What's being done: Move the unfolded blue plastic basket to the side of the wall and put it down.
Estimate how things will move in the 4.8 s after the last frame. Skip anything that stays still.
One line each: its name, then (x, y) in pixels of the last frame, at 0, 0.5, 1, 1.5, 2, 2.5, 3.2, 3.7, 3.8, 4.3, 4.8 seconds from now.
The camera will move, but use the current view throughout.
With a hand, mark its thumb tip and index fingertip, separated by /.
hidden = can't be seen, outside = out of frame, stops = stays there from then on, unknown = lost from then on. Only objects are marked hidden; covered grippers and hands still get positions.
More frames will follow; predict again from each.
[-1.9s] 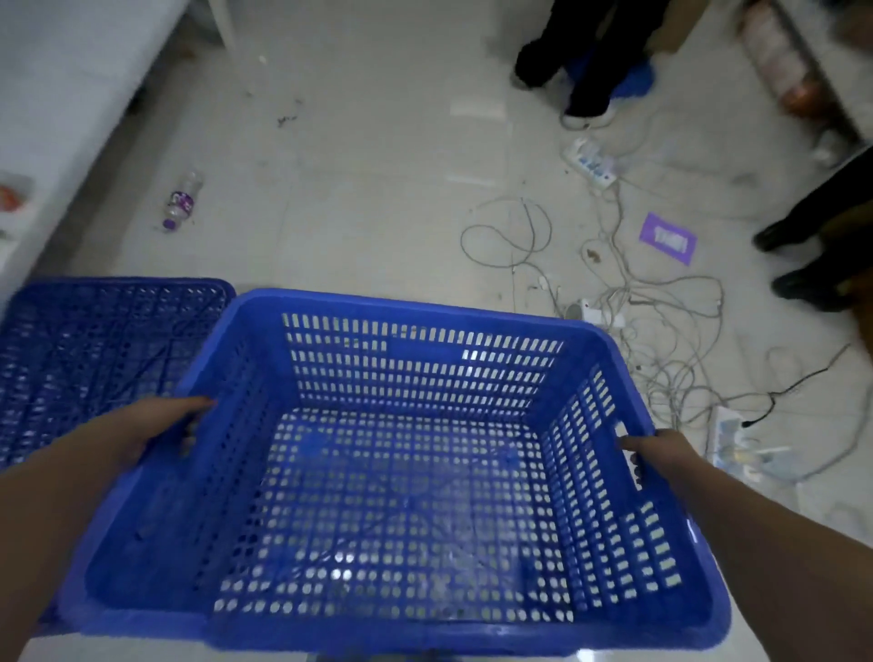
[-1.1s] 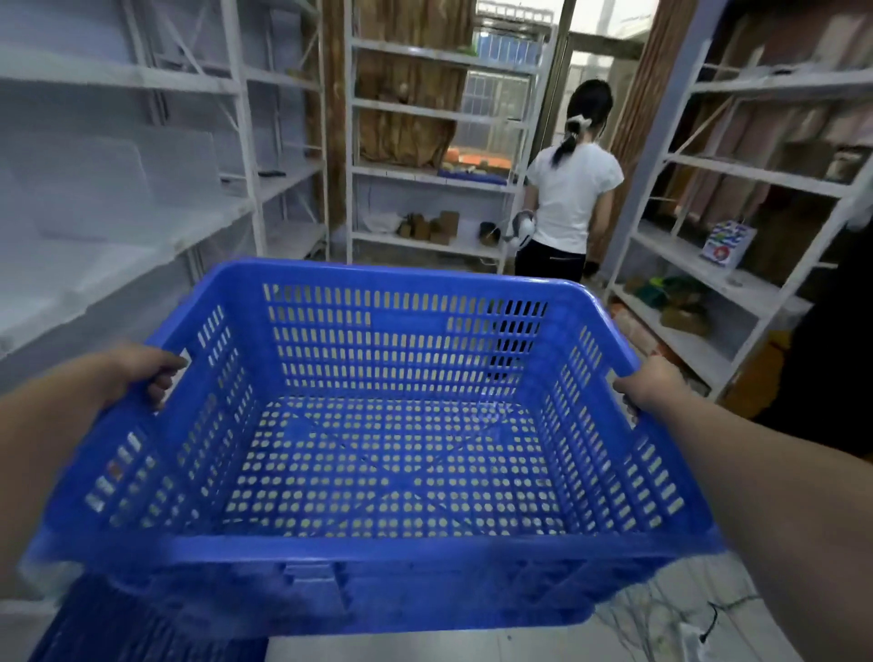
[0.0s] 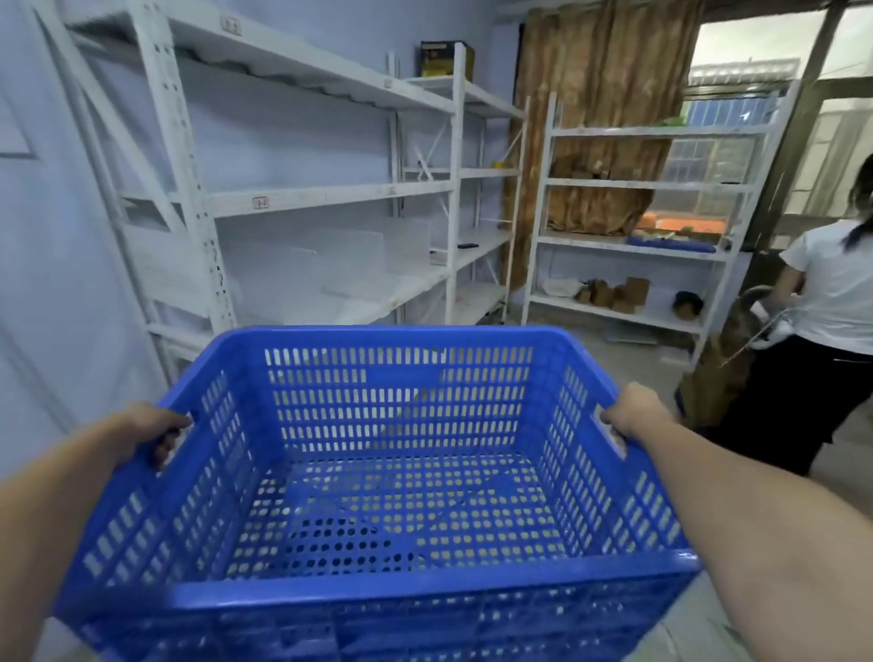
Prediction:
blue plastic basket: (396, 491) (189, 613) outside outside outside outside outside outside outside outside outside
left hand: (182, 428)/(168, 434) outside unknown
right hand: (602, 415)/(617, 424) (418, 416)/(432, 411) (105, 495)/(133, 487) outside outside outside outside outside outside outside outside

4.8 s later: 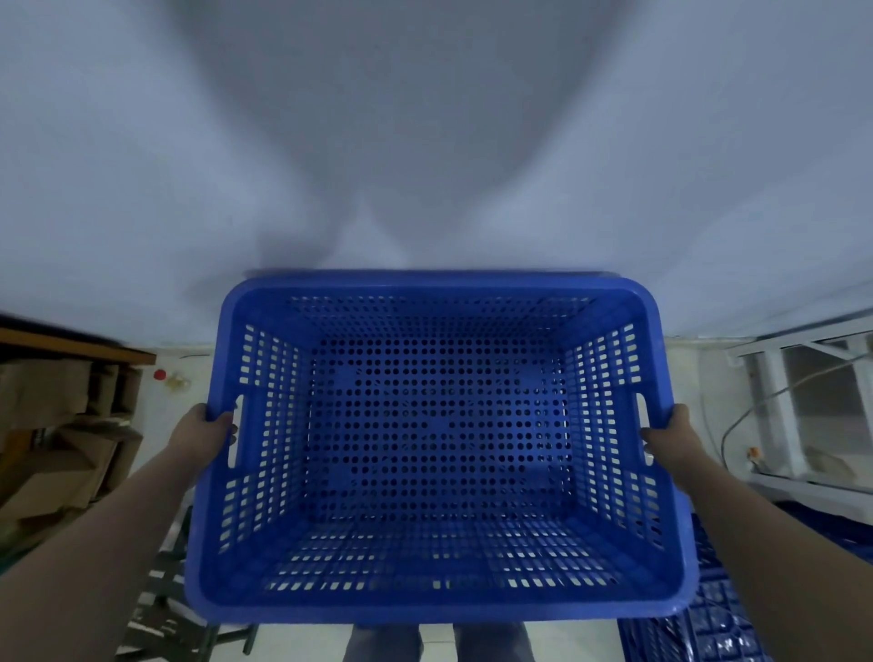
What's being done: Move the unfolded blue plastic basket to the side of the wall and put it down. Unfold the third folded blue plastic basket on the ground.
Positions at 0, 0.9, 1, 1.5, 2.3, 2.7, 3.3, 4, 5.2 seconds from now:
blue plastic basket: (439, 444) (437, 440) (436, 442) (443, 479) hidden hidden hidden hidden hidden
dark blue plastic basket: (723, 607) (723, 607) (723, 607) (723, 607) (723, 607) (723, 607) (723, 607) (723, 607) (811, 639)
left hand: (227, 414)/(222, 417) (227, 411)/(216, 401) (230, 410)/(214, 401) (307, 436)/(307, 416) unknown
right hand: (647, 436)/(659, 421) (660, 439)/(668, 422) (659, 432)/(667, 417) (678, 492)/(664, 481) unknown

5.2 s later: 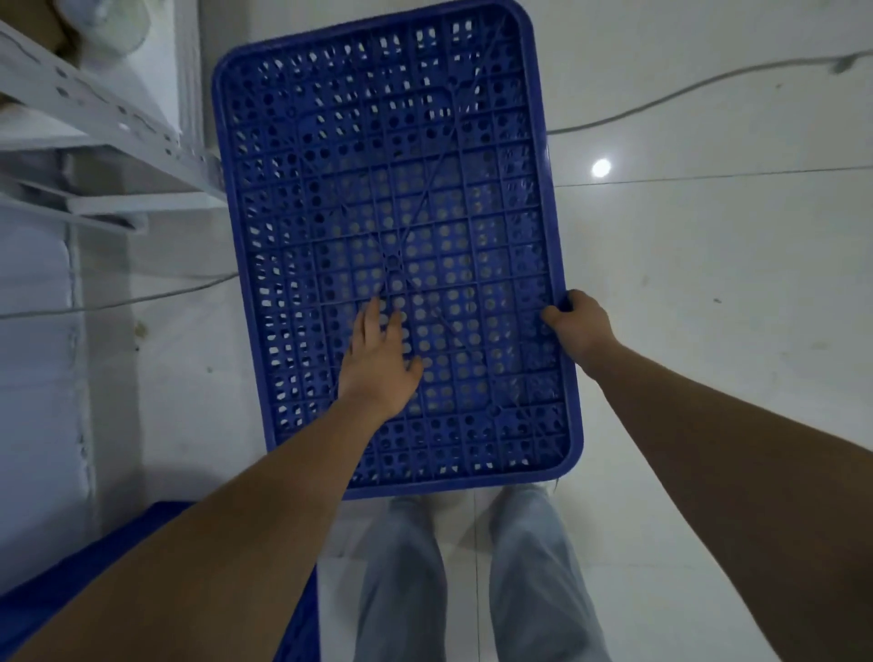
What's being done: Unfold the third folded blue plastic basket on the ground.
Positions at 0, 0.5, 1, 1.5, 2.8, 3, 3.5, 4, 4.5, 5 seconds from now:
dark blue plastic basket: (398, 259) (391, 286) (396, 282) (561, 262) (546, 276) (545, 280) (518, 285) (549, 283) (552, 286) (521, 290)
left hand: (419, 351)/(395, 302) (385, 316)/(345, 296) (324, 281)/(305, 289) (416, 276)/(419, 292) (405, 324)/(398, 313) (405, 321)/(405, 312) (361, 330)/(361, 320) (508, 321)/(461, 284) (467, 328)/(463, 316) (394, 358)/(390, 351)
right hand: (546, 307)/(553, 313) (544, 341)/(564, 346) (466, 342)/(502, 346) (496, 343)/(521, 356) (713, 273)/(761, 252) (665, 308)/(701, 296) (636, 328)/(649, 324) (622, 345)/(647, 346) (462, 377)/(462, 376) (388, 400)/(396, 384)

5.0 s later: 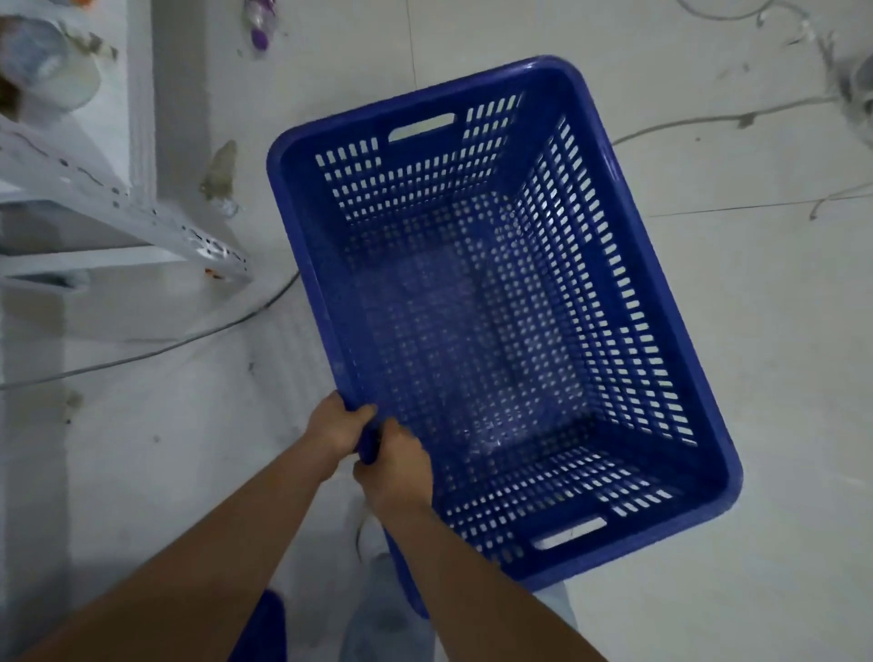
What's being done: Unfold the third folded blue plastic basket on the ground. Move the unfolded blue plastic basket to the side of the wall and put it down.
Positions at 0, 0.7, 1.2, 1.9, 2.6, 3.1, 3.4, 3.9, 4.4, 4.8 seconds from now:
dark blue plastic basket: (498, 328) (498, 326) (485, 360) (437, 362) (434, 386) (429, 380) (428, 384) (438, 423) hidden hidden
left hand: (372, 409)/(367, 401) (354, 381)/(354, 343) (373, 459)/(365, 423) (419, 533)/(418, 490) (231, 443)/(197, 421) (229, 401)/(217, 404) (219, 391)/(217, 408) (9, 396)/outside unknown
right hand: (367, 456)/(375, 436) (372, 493)/(390, 424) (445, 560)/(432, 482) (558, 525)/(508, 486) (603, 369)/(608, 390) (645, 333)/(667, 327) (649, 339)/(659, 331) outside unknown

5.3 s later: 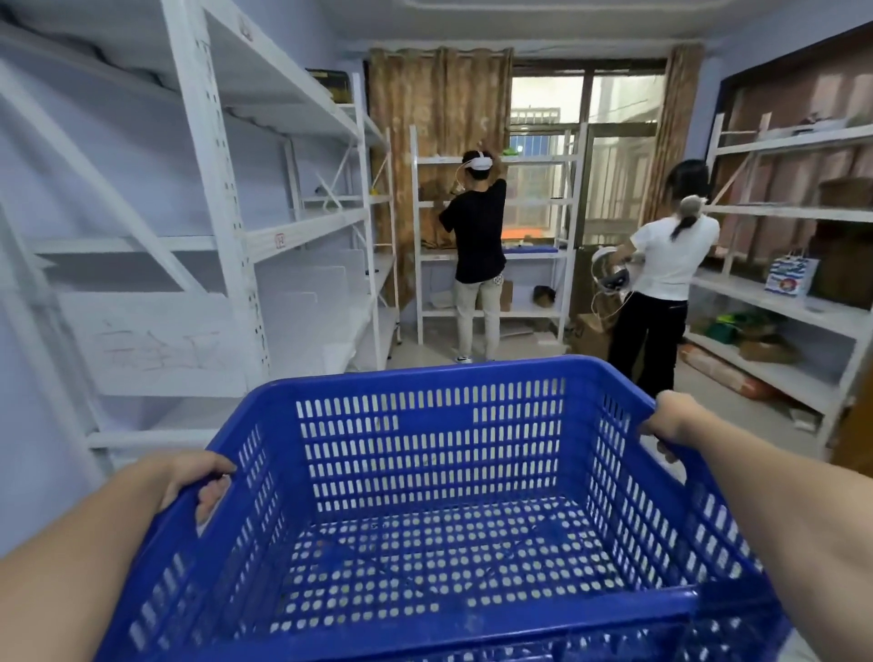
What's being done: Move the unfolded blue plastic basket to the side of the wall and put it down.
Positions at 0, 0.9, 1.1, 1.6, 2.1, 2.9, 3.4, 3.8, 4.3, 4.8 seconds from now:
dark blue plastic basket: (443, 525) outside outside hidden hidden hidden hidden hidden hidden hidden
right hand: (648, 436)/(658, 437) (441, 463)/(449, 470) (335, 533)/(341, 536) outside outside outside outside outside outside outside

